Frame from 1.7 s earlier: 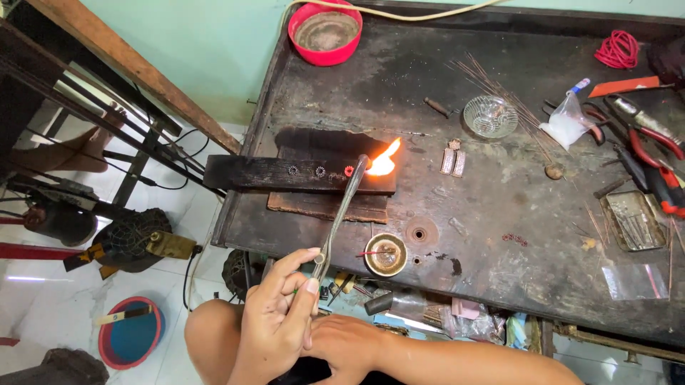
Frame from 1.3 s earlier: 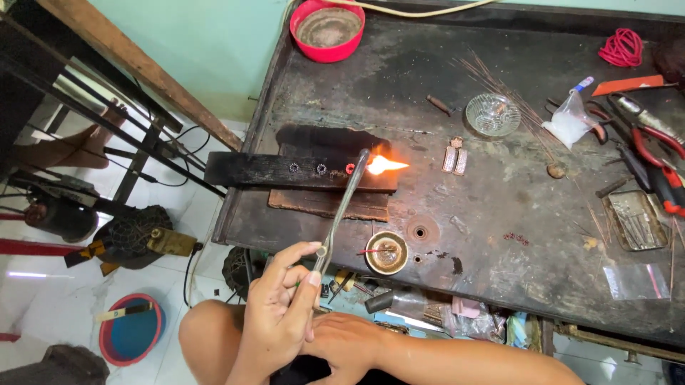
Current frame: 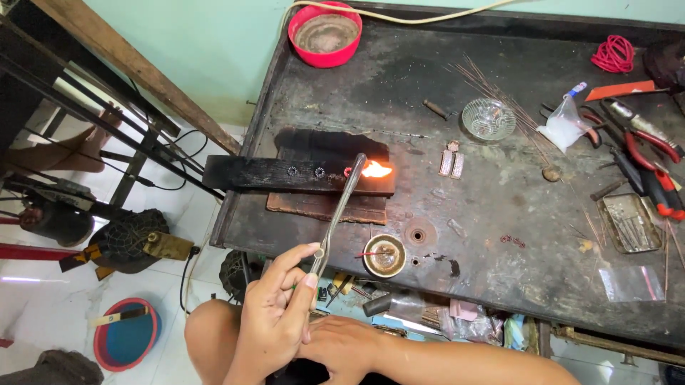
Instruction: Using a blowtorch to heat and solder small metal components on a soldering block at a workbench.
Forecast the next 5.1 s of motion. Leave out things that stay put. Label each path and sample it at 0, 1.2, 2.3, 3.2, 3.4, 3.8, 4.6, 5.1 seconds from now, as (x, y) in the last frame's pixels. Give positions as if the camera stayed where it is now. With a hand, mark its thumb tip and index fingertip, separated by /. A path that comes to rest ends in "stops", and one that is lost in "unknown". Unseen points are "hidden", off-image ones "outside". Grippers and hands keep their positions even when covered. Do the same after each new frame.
metal blowtorch: (331, 227) (333, 223) (345, 233) (329, 228) (329, 232) (339, 239) (336, 227) (341, 239)
left hand: (311, 279)/(319, 249) (314, 271)/(324, 241) (320, 286)/(332, 255) (307, 281)/(316, 251) (308, 289)/(316, 256) (315, 294)/(324, 264) (316, 280)/(323, 250) (317, 295)/(327, 264)

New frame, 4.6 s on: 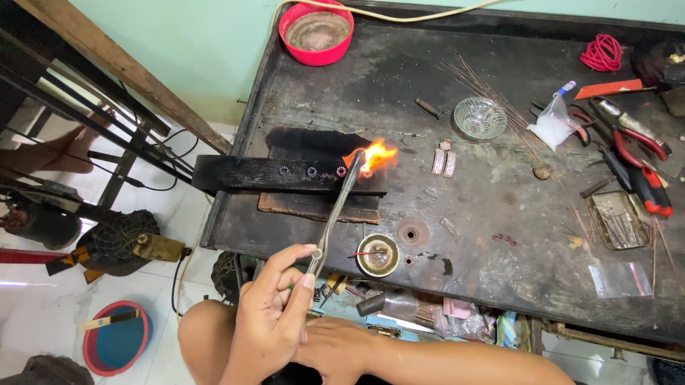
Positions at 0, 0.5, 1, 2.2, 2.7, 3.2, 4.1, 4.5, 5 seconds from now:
metal blowtorch: (329, 227) (334, 239) (334, 220) (328, 221) (338, 238) (329, 221) (338, 233) (328, 220) (328, 226)
left hand: (308, 280)/(316, 250) (310, 296)/(320, 264) (311, 275)/(320, 247) (306, 277)/(315, 246) (312, 295)/(323, 264) (306, 274)/(315, 246) (313, 288)/(324, 257) (306, 276)/(313, 246) (304, 288)/(311, 254)

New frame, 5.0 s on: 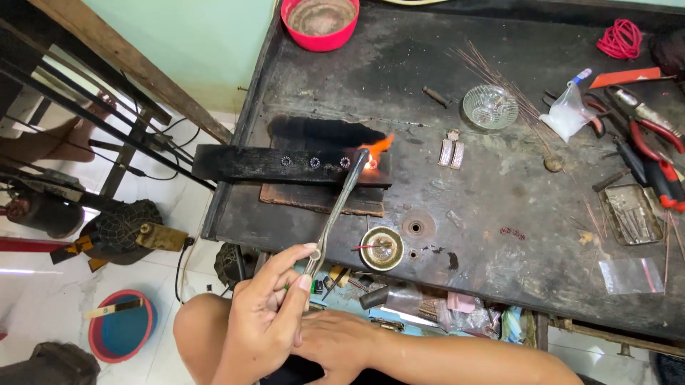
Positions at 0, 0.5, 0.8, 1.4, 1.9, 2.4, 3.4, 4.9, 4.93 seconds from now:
metal blowtorch: (331, 221) (333, 225) (335, 222) (332, 221) (333, 220) (333, 217) (337, 218) (218, 129) (223, 129)
left hand: (306, 284)/(314, 249) (309, 285)/(318, 252) (310, 282)/(320, 249) (307, 281)/(316, 246) (306, 279)/(315, 247) (307, 273)/(317, 241) (313, 267)/(324, 238) (196, 151)/(194, 148) (198, 155)/(196, 152)
right hand: outside/(277, 354) outside/(285, 350) outside/(283, 351) outside/(282, 352) outside/(286, 353) (304, 382)/(281, 352) (302, 373)/(281, 349) (285, 370)/(278, 356) (285, 370)/(278, 355)

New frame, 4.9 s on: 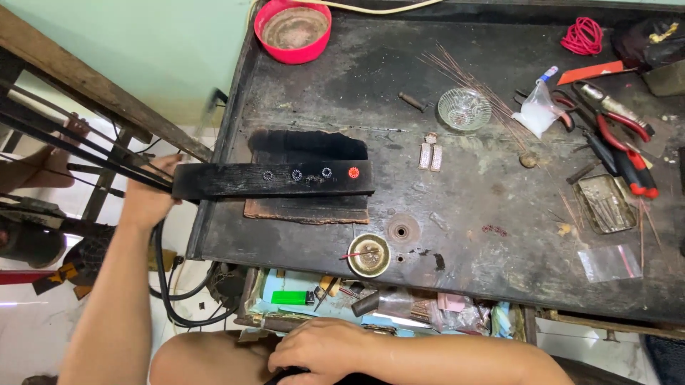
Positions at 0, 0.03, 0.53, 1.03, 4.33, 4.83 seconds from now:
left hand: (175, 168)/(173, 165) (178, 172)/(176, 170) (192, 206)/(193, 206) (192, 207)/(189, 205) unknown
right hand: (280, 384)/(272, 371) (279, 384)/(272, 370) outside/(272, 367) (280, 382)/(271, 370) (477, 360)/(464, 365) unknown

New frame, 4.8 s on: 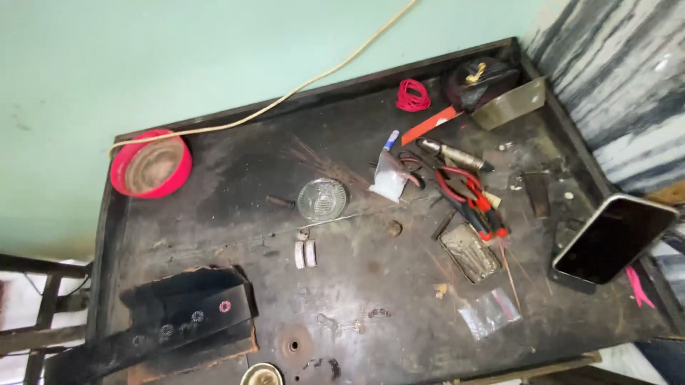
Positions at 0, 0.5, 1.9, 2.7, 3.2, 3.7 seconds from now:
small brass bowl with red-handled brush: (262, 376) (262, 376) (262, 376) (261, 313) (240, 203) (195, 239)

